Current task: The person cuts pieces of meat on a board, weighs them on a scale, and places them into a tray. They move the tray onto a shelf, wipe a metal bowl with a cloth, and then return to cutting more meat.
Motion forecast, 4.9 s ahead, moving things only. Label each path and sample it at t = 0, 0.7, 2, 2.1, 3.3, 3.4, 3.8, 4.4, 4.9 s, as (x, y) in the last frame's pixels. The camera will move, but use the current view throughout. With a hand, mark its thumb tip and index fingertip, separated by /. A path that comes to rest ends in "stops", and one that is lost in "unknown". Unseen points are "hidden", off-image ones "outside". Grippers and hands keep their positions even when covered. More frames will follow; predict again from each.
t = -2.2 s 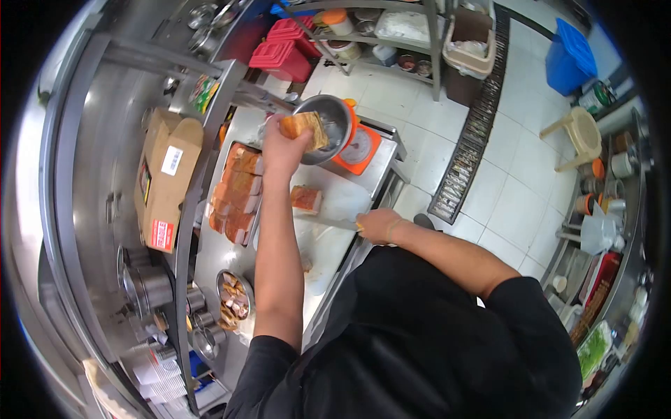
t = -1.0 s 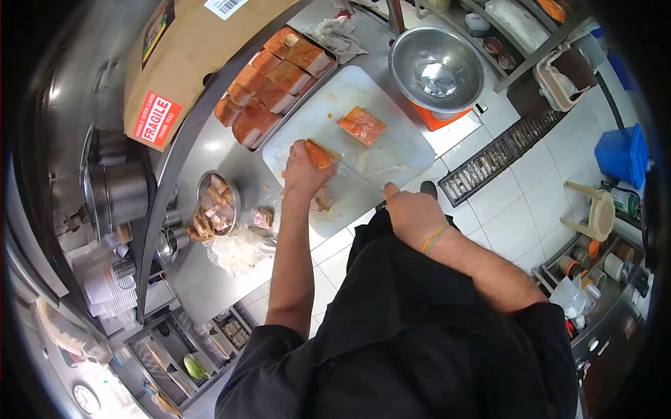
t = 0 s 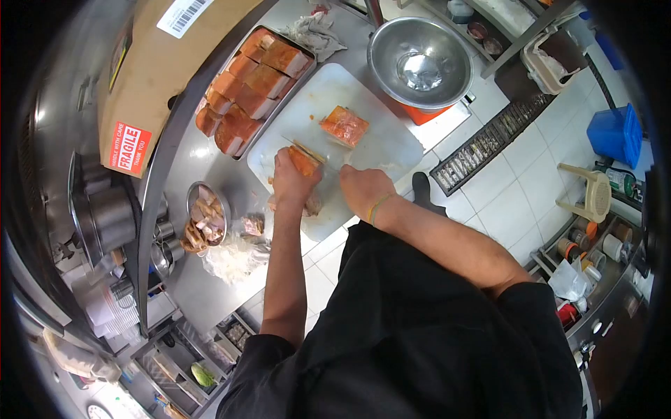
long knife with yellow handle: (327, 164) (335, 165) (342, 171) (340, 171) (378, 147) (377, 143) (375, 164) stops
block of browned pork belly: (303, 161) (292, 164) (223, 100) stops
square block of browned pork belly: (344, 126) (344, 126) (344, 126) (344, 126) (311, 155) (312, 155) (323, 149) (315, 154) (374, 65)
left hand: (318, 169)/(293, 151) (308, 171)/(278, 154) (233, 109)/(206, 92) (236, 108)/(205, 91) (317, 173)/(301, 129) (320, 176)/(304, 135) (334, 140)/(325, 134) (331, 161)/(296, 128) (399, 88)/(379, 43)
right hand: (355, 187)/(355, 179) (372, 184)/(371, 177) (380, 190)/(379, 180) (378, 191)/(379, 180) (405, 175)/(413, 163) (405, 173)/(413, 162) (398, 193)/(407, 181) stops

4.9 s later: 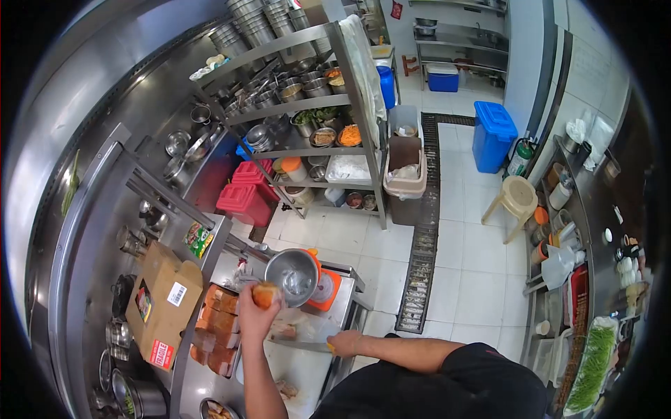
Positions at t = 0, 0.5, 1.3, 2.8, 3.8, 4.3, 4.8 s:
long knife with yellow handle: (310, 346) (310, 345) (312, 344) (300, 354) (291, 355) (287, 353) (302, 353)
square block of browned pork belly: (264, 295) (293, 272) (292, 272) (284, 362) (284, 360) (284, 363) (221, 336)
left hand: (275, 302)/(257, 285) (301, 279)/(284, 259) (302, 281)/(277, 252) (293, 366)/(272, 358) (293, 367)/(274, 357) (292, 367)/(272, 358) (234, 336)/(213, 330)
right hand: (336, 355)/(334, 346) (336, 354)/(333, 345) (338, 353)/(335, 344) (332, 360)/(330, 355) (314, 365)/(315, 362) (309, 358)/(311, 356) (332, 361)/(331, 351)

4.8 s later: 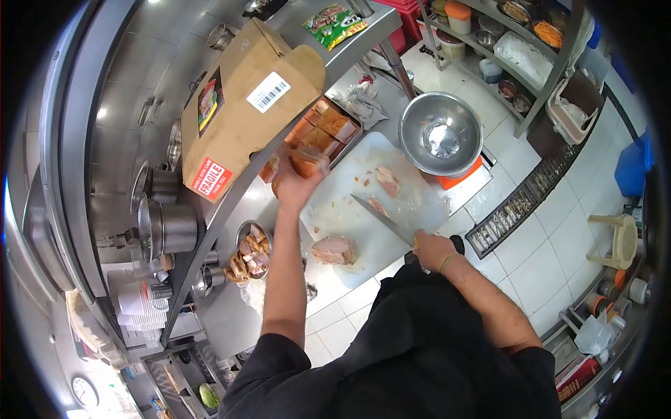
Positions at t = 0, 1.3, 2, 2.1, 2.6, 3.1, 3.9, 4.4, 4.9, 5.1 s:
square block of browned pork belly: (306, 162) (295, 142) stops
long pinkish pork belly chunk: (334, 250) (334, 250) (336, 227) (336, 227) (333, 228) (330, 229) (333, 230) (333, 229) (351, 238) (347, 241)
left hand: (324, 170)/(299, 151) (311, 209)/(305, 184) (342, 241)/(328, 225) (342, 241)/(329, 225) (339, 242)/(324, 229) (335, 238)/(327, 233) (345, 245)/(340, 243) (343, 240)/(342, 236) (347, 241)/(355, 240) (348, 241)/(354, 241)

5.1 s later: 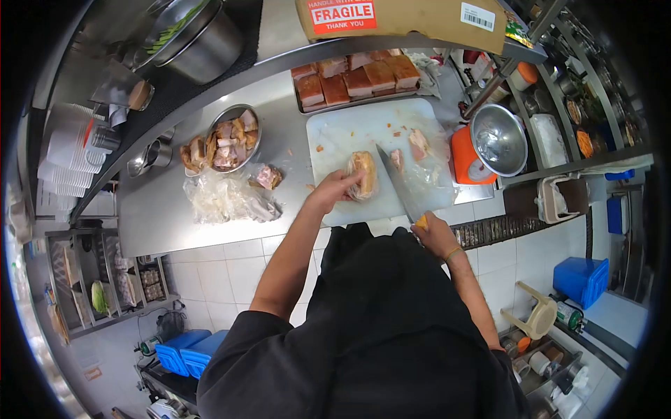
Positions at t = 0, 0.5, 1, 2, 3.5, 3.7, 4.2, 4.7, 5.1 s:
long knife with yellow handle: (402, 191) (404, 192) (402, 190) (403, 197) (413, 187) (406, 182) (392, 174) (401, 191) (408, 198)
long pinkish pork belly chunk: (362, 175) (366, 175) (355, 177) (368, 169) (394, 175) (394, 172) (393, 172) (390, 176) (393, 168)
left hand: (363, 175)/(361, 179) (372, 174)/(361, 168) (270, 131)/(264, 131) (375, 188)/(351, 165) (383, 177)/(367, 149) (384, 177)/(367, 150) (384, 179)/(366, 149) (380, 178)/(362, 175) (390, 179)/(364, 170)
right hand: (414, 228)/(426, 223) (414, 229)/(427, 223) (415, 228)/(426, 221) (416, 232)/(427, 226) (434, 217)/(436, 213) (430, 210)/(428, 206) (409, 200)/(409, 198) (407, 225)/(412, 223) (418, 226)/(426, 218)

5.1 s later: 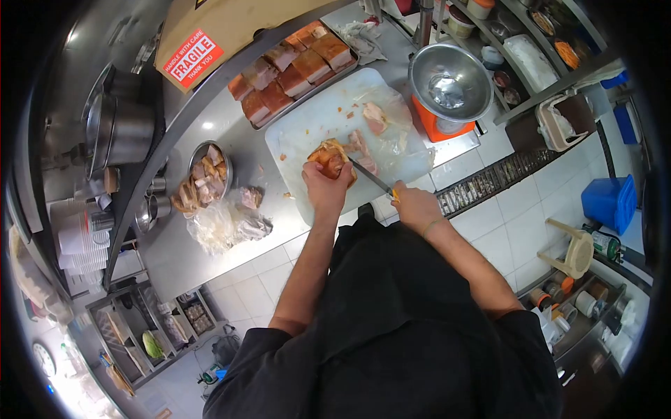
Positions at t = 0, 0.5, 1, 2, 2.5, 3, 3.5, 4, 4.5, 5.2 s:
long knife with yellow handle: (375, 179) (394, 180) (363, 171) (352, 158) (368, 154) (357, 172) (341, 154) (356, 161) (352, 170) (354, 172)
left hand: (349, 166)/(320, 166) (332, 156)/(312, 147) (334, 149)/(325, 138) (336, 149)/(327, 138) (310, 166)/(299, 171) (344, 175)/(331, 154) (347, 178)/(335, 157) (337, 167)/(328, 152) (339, 172)/(325, 147) (340, 172)/(327, 149)
right hand: (394, 205)/(402, 194) (421, 218)/(431, 209) (397, 199)/(398, 194) (378, 186)/(380, 182) (393, 184)/(401, 176) (385, 210)/(395, 201) (365, 183)/(372, 175) (383, 199)/(394, 188) (386, 207)/(391, 201) (380, 202)/(385, 196)

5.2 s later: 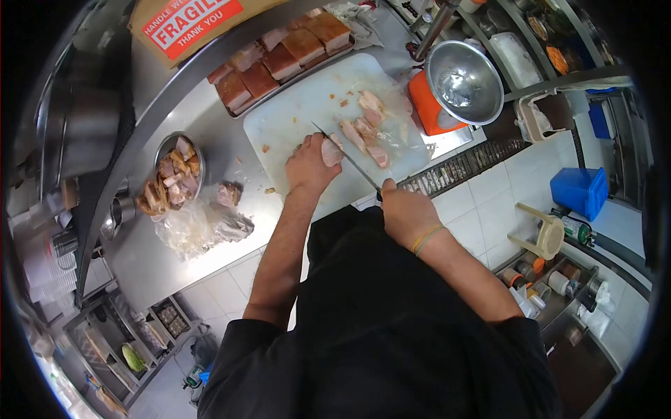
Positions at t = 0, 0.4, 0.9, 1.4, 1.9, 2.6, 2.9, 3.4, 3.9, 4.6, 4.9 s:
long knife with yellow handle: (359, 169) (345, 156) (340, 153) (374, 160) (359, 170) (347, 172) (339, 162) (331, 153) (352, 143) (362, 149) (369, 154)
long pinkish pork belly chunk: (326, 155) (327, 154) (326, 152) (307, 168) (317, 169) (323, 164) (324, 163) (324, 163) (293, 159) (374, 93) (490, 71)
left hand: (336, 166)/(321, 140) (336, 166)/(323, 139) (337, 165)/(319, 138) (305, 147)/(281, 156) (323, 178)/(298, 159) (332, 174)/(317, 147) (333, 174)/(319, 147) (336, 172)/(317, 147) (289, 155)/(273, 142) (396, 112)/(361, 62) (491, 90)/(486, 45)
right hand: (388, 202)/(393, 196) (374, 186)/(376, 182) (369, 181)/(371, 178) (403, 200)/(412, 191) (389, 211)/(398, 200) (383, 209)/(384, 203) (371, 193)/(371, 188) (360, 181)/(361, 177) (378, 173)/(382, 163) (383, 172)/(383, 164) (385, 171)/(383, 167)

